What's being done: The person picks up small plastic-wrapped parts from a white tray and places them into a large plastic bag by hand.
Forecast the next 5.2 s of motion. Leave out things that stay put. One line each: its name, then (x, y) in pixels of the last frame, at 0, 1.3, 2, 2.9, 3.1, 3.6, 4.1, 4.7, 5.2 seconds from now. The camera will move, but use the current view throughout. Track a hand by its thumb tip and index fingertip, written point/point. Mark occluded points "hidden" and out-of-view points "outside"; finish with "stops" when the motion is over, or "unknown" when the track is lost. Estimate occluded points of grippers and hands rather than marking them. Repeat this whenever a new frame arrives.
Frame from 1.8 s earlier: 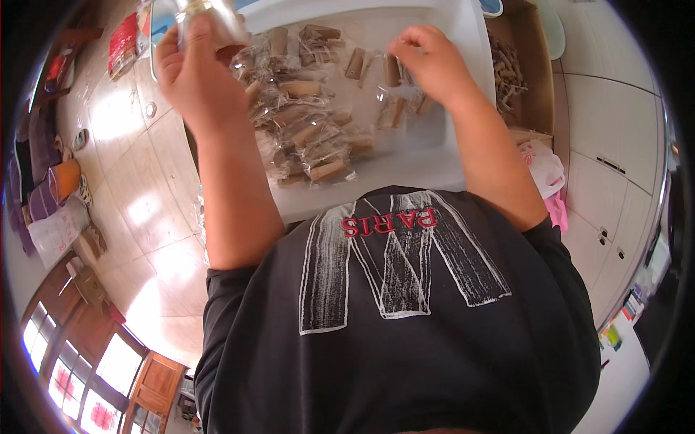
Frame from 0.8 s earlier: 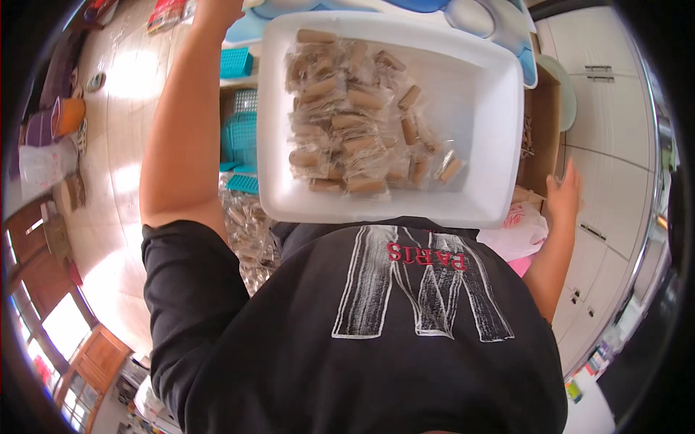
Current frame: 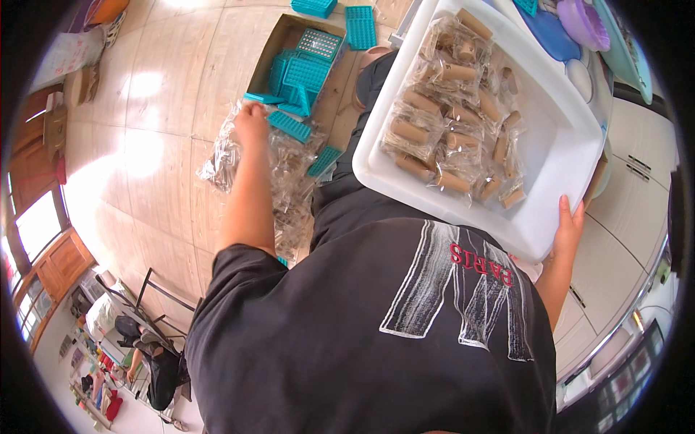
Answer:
white plastic tray: (478, 125) (360, 52) (301, 34) (324, 30) (318, 23) (310, 12) (313, 4) (321, 18) (337, 37)
white shopping bag with red print: hidden (520, 271) (498, 255) (488, 268) (488, 264) (481, 261) (477, 260) (479, 260) (487, 265)
left hand: (258, 103)/(262, 103) (312, 39)/(289, 17) (290, 34)/(277, 21) (294, 29)/(279, 10) (275, 28)/(260, 11) (270, 16)/outside (275, 17)/outside (269, 14)/(257, 0) (272, 15)/(267, 4)
right hand: (567, 194)/(571, 188) (494, 258)/(505, 264) (465, 270)/(466, 275) (471, 252)/(477, 256) (476, 245)/(479, 255) (472, 261)/(471, 260) (463, 256)/(463, 254) (463, 252)/(465, 254) (476, 267)/(477, 265)

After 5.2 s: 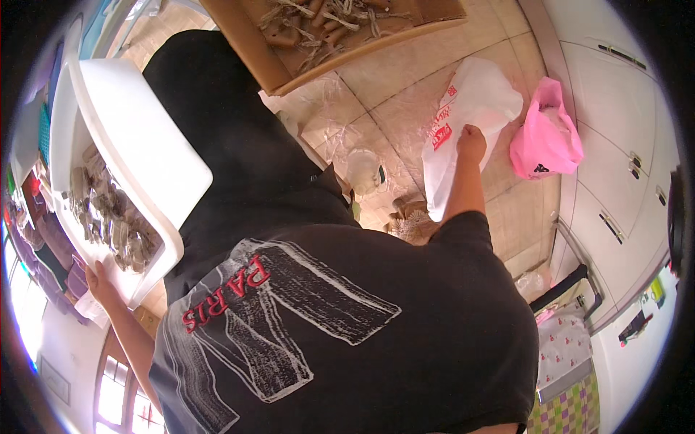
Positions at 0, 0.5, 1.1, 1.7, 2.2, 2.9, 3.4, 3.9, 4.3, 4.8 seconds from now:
white plastic tray: (128, 184) (146, 159) (136, 167) stops
large clear zip bag: hidden (553, 95) (113, 136) (83, 209) (142, 131) (126, 137) (66, 312) (75, 324) (80, 298) (77, 311)
white shopping bag with red print: (469, 119) (369, 192) stops
left hand: (95, 261)/(92, 254) (82, 244)/(72, 238) (57, 205)/(114, 130) (84, 197)/(65, 155) (83, 203)/(75, 163) (121, 256)/(141, 237) unknown

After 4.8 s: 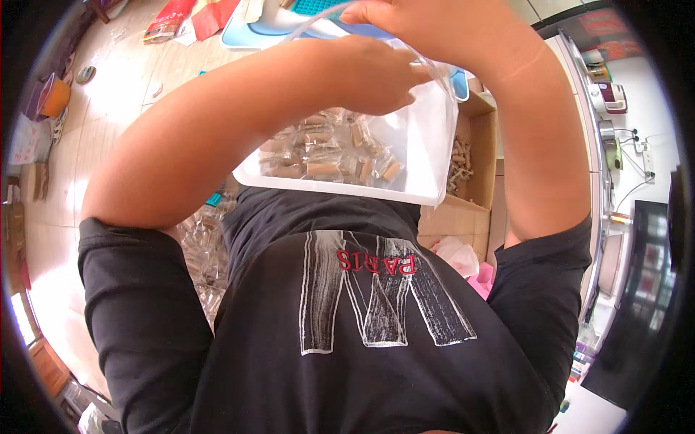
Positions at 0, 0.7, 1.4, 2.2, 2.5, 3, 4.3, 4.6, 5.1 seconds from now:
large clear zip bag: (402, 119) (332, 141) (339, 168) (416, 120) (462, 132) (453, 129) (437, 118) (442, 131) (450, 126)
left hand: (409, 94)/(414, 79) (341, 146)/(337, 134) (329, 166)/(326, 139) (349, 141)/(356, 120) (455, 115)/(448, 106) (370, 172)/(383, 132) outside (479, 63)/(479, 50) (350, 116)/(354, 96)
right hand: (360, 8)/outside (299, 47)/(292, 23) (351, 143)/(315, 139) (509, 132)/(521, 129) (536, 134)/(546, 130) (546, 134)/(551, 129) (524, 146)/(534, 139) (519, 145)/(528, 140) (525, 154)/(532, 150)

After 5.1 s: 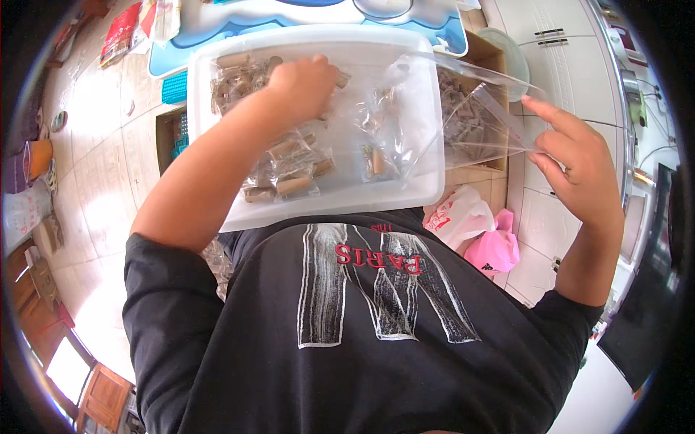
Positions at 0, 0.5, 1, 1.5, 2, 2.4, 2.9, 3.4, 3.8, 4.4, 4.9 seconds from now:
large clear zip bag: (440, 114) (438, 121) (437, 113) (442, 155) (457, 118) (459, 114) (465, 151) (471, 128) (457, 122) (436, 129) (465, 119)
small bunch of wrapped brown parts: hidden hidden (298, 18) (464, 152) hidden hidden hidden hidden hidden hidden hidden
single wrapped brown part: (376, 162) (376, 162) (376, 162) (376, 162) (376, 162) (383, 160) (478, 99) hidden hidden hidden hidden
left hand: (319, 102)/(321, 76) (330, 121)/(340, 94) (304, 18)/outside (426, 139)/(456, 133) (319, 89)/(315, 85) (364, 166)/(377, 155) (446, 139)/(466, 107) (410, 24)/(419, 13) outside (390, 95)/(403, 100) (391, 127)/(386, 130)
right hand: (541, 154)/(551, 150) (520, 154)/(511, 126) (503, 195)/(502, 172) (501, 226)/(499, 209) (546, 171)/(547, 166) (539, 167)/(541, 163) (504, 210)/(505, 192) (531, 211)/(539, 197) (532, 197)/(544, 188) (495, 179)/(507, 158) (520, 151)/(484, 139)

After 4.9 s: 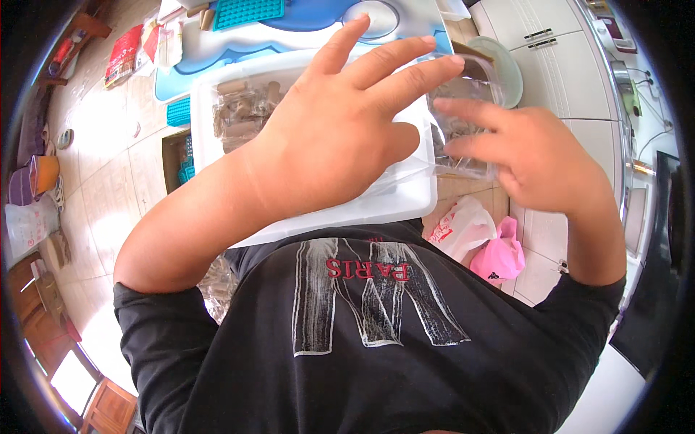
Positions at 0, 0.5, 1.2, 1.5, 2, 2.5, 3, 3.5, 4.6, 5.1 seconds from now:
large clear zip bag: (445, 130) (403, 122) (373, 150) (355, 153) (373, 149) (383, 159) (383, 149) (377, 157) (389, 137) (394, 147)
large handful of wrapped brown parts: hidden hidden (261, 126) (255, 124) (231, 117) (301, 137) (343, 106) (294, 76) (372, 176) (330, 155)
left hand: (376, 143)/(371, 146) (270, 108)/(289, 98) (287, 152)/(288, 105) (277, 131)/(282, 106) (220, 121)/(215, 92) (300, 141)/(310, 104) (353, 110)/(341, 73) (334, 56)/(337, 47) (373, 193)/(375, 172) (349, 158)/(339, 125)
right hand: (504, 155)/(467, 147) (504, 128)/(505, 123) (476, 167)/(473, 152) (458, 175)/(471, 171) (459, 166)/(475, 162) (452, 158)/(459, 156) (454, 147)/(449, 149) (435, 185)/(434, 173) (456, 180)/(457, 186) (458, 166)/(438, 153)

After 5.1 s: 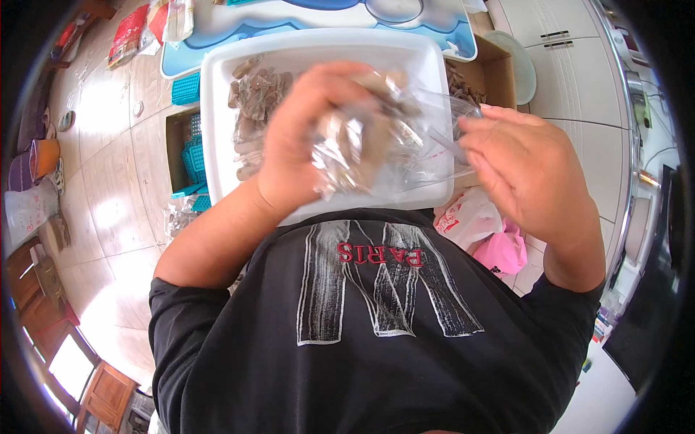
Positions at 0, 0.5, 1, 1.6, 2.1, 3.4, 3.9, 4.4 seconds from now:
large clear zip bag: (424, 136) (398, 121) (411, 126) (409, 123) (397, 128) (442, 143) (417, 143) (391, 127)
large handful of wrapped brown parts: (364, 139) (410, 226) (383, 137) (376, 121) (376, 121) hidden hidden hidden
handful of wrapped brown parts: hidden hidden (300, 92) (311, 95) (300, 93) (391, 144) (335, 130) (360, 218)
left hand: (375, 143)/(369, 107) (411, 233)/(423, 204) (402, 108)/(402, 102) (328, 102)/(339, 73) (306, 92)/(316, 76) (390, 130)/(423, 120) (337, 109)/(359, 94) (379, 216)/(411, 175)
right hand: (487, 161)/(470, 145) (463, 134)/(443, 106) (438, 62)/(458, 62) (461, 79)/(486, 79) (435, 190)/(442, 157) (452, 211)/(448, 200) (446, 213)/(452, 192) (448, 164)/(420, 111)

